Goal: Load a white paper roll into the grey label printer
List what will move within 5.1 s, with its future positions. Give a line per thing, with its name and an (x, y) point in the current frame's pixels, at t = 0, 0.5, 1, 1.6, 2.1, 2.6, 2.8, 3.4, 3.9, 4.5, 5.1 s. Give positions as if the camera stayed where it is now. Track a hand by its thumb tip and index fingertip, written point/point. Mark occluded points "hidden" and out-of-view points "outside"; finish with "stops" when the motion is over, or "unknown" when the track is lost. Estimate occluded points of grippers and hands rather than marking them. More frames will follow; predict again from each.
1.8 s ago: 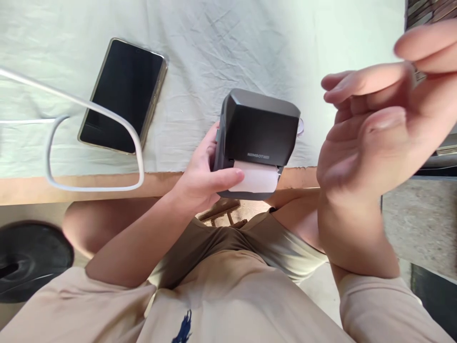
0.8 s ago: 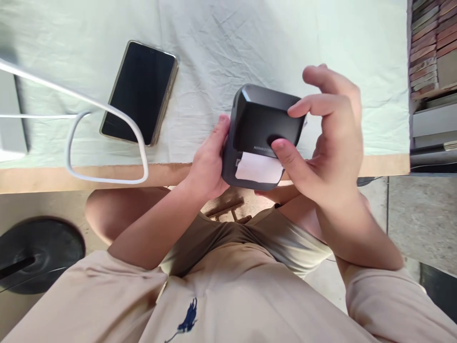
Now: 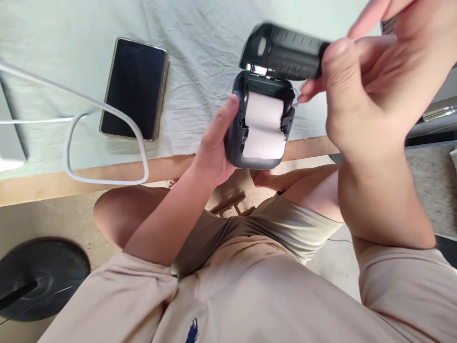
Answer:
grey label printer: (261, 122) (259, 123) (257, 116) (254, 115) (251, 114) (259, 113) (259, 116) (260, 116) (258, 113) (267, 120) (266, 124)
white paper roll with wide black core: (264, 112) (264, 112) (410, 60) (318, 91) stops
white paper roll with narrow core: (296, 97) (296, 97) (296, 97) (296, 97) (298, 88) (290, 77) (269, 93) (275, 101) (259, 108) (268, 146) (264, 152)
left hand: (238, 81)/(273, 97) (248, 95)/(259, 106) (224, 94)/(253, 92) (216, 92)/(252, 91) (209, 90)/(249, 84) (238, 97)/(256, 96) (241, 95)/(260, 99) (263, 98)/(257, 106) (264, 115)/(250, 107) (264, 147)/(252, 106) (242, 93)/(259, 111)
right hand: (326, 52)/(337, 53) (266, 121)/(256, 95) (404, 85)/(394, 42) (323, 105)/(365, 63) (283, 100)/(311, 69) (279, 110)/(288, 68) (275, 113)/(270, 103) (277, 112)/(273, 106) (259, 144)/(259, 144) (307, 83)/(303, 53) (276, 126)/(280, 78)

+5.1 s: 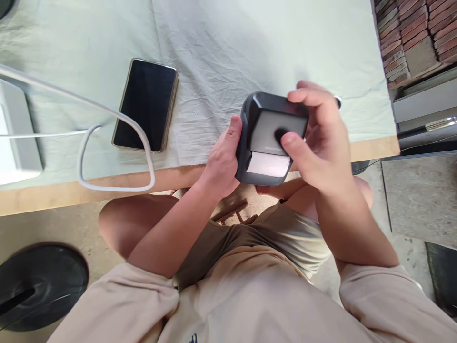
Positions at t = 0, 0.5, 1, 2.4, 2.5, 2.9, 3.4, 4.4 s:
grey label printer: (271, 138) (270, 140) (268, 141) (260, 129) (260, 129) (262, 130) (264, 135) (267, 139)
white paper roll with wide black core: (336, 103) (336, 103) hidden (328, 110) (332, 110) (360, 106) (273, 121) (286, 123)
white paper roll with narrow core: (269, 165) (275, 139) (275, 135) (298, 124) (298, 124) (298, 124) hidden hidden
left hand: (249, 110)/(264, 125) (253, 105)/(263, 133) (273, 123)/(266, 129) (240, 113)/(257, 114) (241, 115)/(257, 114) (247, 114)/(259, 118) (258, 118)/(259, 126) (270, 120)/(263, 127)
right hand: (281, 140)/(285, 96) (296, 135)/(319, 113) (269, 142)/(268, 117) (306, 116)/(327, 97) unknown

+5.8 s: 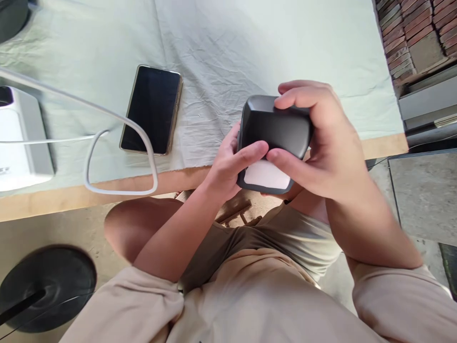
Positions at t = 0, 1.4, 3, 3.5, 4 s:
grey label printer: (274, 143) (273, 143) hidden hidden (254, 122)
white paper roll with wide black core: (266, 175) (278, 138) (328, 103) stops
left hand: (270, 130)/(265, 124) (248, 112)/(267, 134) unknown
right hand: (269, 153)/(272, 112) (264, 157)/(262, 113) (312, 118)/(327, 88) (348, 112)/(345, 98) (326, 131)/(329, 117)

